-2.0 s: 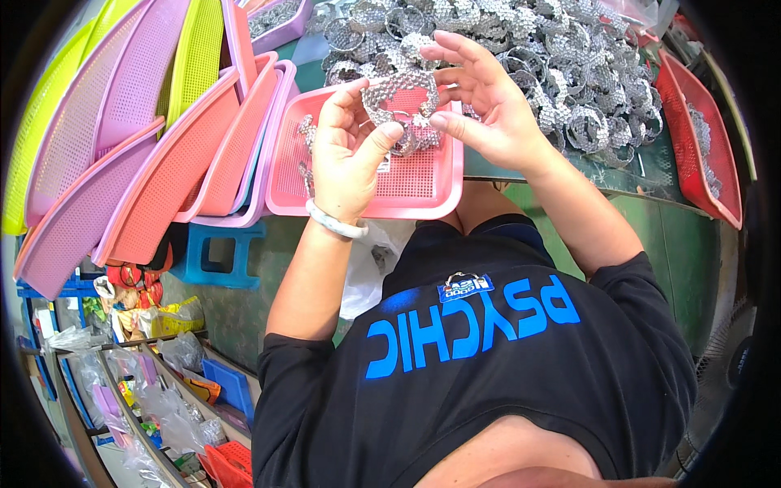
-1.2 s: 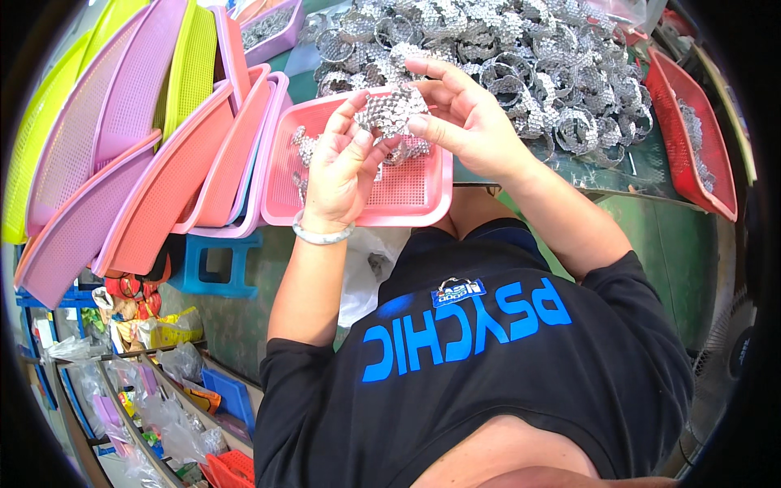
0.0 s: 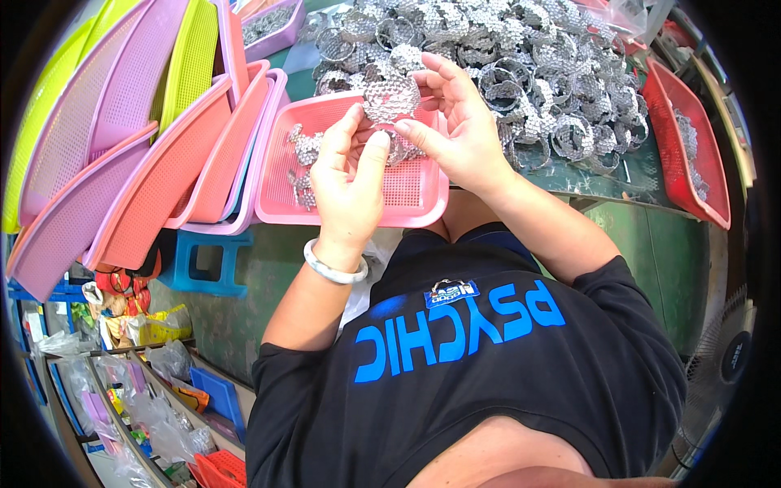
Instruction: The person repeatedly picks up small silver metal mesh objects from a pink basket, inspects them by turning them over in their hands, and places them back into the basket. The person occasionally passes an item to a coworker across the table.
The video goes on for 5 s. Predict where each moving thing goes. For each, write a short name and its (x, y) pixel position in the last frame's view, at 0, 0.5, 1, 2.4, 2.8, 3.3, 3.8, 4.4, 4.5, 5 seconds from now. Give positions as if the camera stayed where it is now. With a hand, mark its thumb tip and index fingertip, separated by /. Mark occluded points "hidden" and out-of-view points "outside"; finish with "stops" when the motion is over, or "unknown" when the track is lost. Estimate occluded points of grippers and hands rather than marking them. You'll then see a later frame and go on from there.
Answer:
silver metal mesh cuff: (392, 99) (377, 95) (375, 103) (382, 119) (371, 118) (340, 126) (352, 119) (394, 129) (393, 128) (392, 118)
left hand: (383, 139)/(362, 106) (379, 129)/(350, 101) (375, 124)/(348, 103) (352, 129)/(364, 111) (335, 128)/(363, 112) (321, 143)/(357, 113) (335, 127)/(376, 107) (334, 104)/(378, 121) (332, 107)/(375, 120) (349, 121)/(361, 108)
right hand: (401, 130)/(424, 61) (403, 139)/(418, 68) (402, 148)/(413, 76) (419, 125)/(423, 71) (420, 136)/(421, 78) (400, 183)/(384, 157) (414, 151)/(395, 132) (404, 113)/(386, 79) (406, 110)/(389, 80) (409, 115)/(402, 75)

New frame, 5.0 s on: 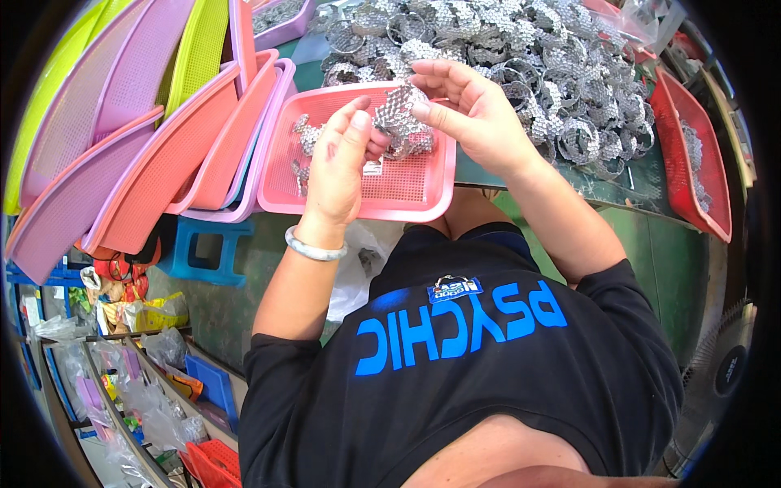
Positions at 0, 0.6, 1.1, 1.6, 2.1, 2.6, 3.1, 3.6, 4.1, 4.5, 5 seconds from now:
silver metal mesh cuff: (400, 112) (394, 112) (394, 120) (371, 119) (362, 127) (355, 136) (300, 252) hidden hidden hidden hidden
silver metal mesh cuff: (412, 143) (412, 143) (412, 143) (412, 143) (412, 143) (412, 143) (412, 143) (412, 143) (412, 143) (395, 139) (364, 105)
left hand: (357, 113)/(369, 100) (399, 134)/(361, 92) (407, 135)/(360, 86) (399, 137)/(326, 79) (388, 142)/(312, 91) (376, 148)/(305, 104) (303, 259)/(283, 239) (353, 267)/(343, 261) (354, 267)/(359, 263) (366, 140)/(367, 110) (330, 112)/(332, 107)
right hand: (417, 110)/(412, 70) (411, 141)/(402, 88) (413, 147)/(405, 87) (423, 155)/(411, 107) (425, 160)/(408, 120) (420, 161)/(402, 122) (441, 130)/(426, 102) (411, 124)/(388, 102) (391, 122)/(368, 98) (434, 131)/(409, 113) (399, 97)/(401, 88)

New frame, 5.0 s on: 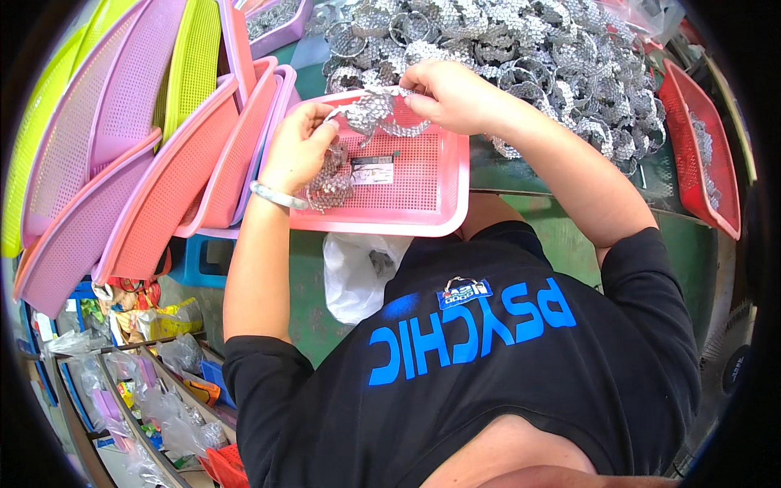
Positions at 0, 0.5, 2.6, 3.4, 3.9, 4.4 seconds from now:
silver metal mesh cuff: (372, 111) hidden (390, 147) (421, 118) (413, 121) (406, 125)
left hand: (337, 120)/(338, 114) (370, 170)/(376, 140) (388, 172)/(386, 135) (411, 147)/(403, 111) (408, 151)/(400, 122) (381, 141)/(386, 110)
right hand: (408, 103)/(409, 92) (417, 184)/(397, 170) (404, 97)/(376, 48) (449, 117)/(434, 73) (439, 131)/(427, 76) (441, 129)/(431, 79)

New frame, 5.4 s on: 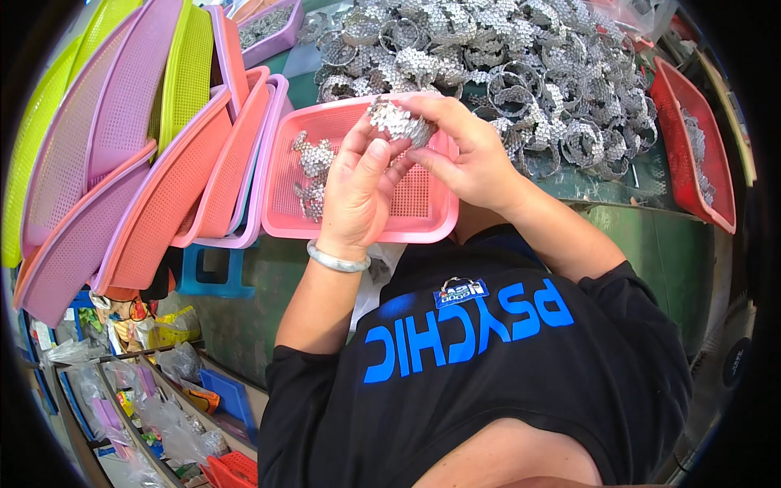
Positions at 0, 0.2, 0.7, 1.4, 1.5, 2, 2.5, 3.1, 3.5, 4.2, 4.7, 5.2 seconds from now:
silver metal mesh cuff: (400, 122) (396, 129) (390, 132) (396, 133) (396, 132) (385, 131) (374, 133) (368, 141) (380, 138) (393, 126) (390, 122) (378, 122)
left hand: (372, 138)/(381, 113) (358, 133)/(385, 115) (346, 131)/(388, 117) (361, 140)/(366, 125) (367, 140)/(370, 125) (350, 140)/(369, 126) (334, 139)/(377, 126) (330, 136)/(384, 131) (334, 121)/(384, 134) (391, 151)/(370, 120) (364, 143)/(357, 120) (362, 138)/(357, 116)
right hand: (419, 156)/(409, 102) (416, 159)/(411, 95) (414, 153)/(412, 81) (404, 152)/(418, 79) (404, 151)/(420, 80) (411, 153)/(417, 86) (419, 158)/(415, 95) (421, 135)/(401, 87) (395, 154)/(366, 95) (416, 118)/(411, 88) (422, 135)/(424, 87) (420, 163)/(410, 117)

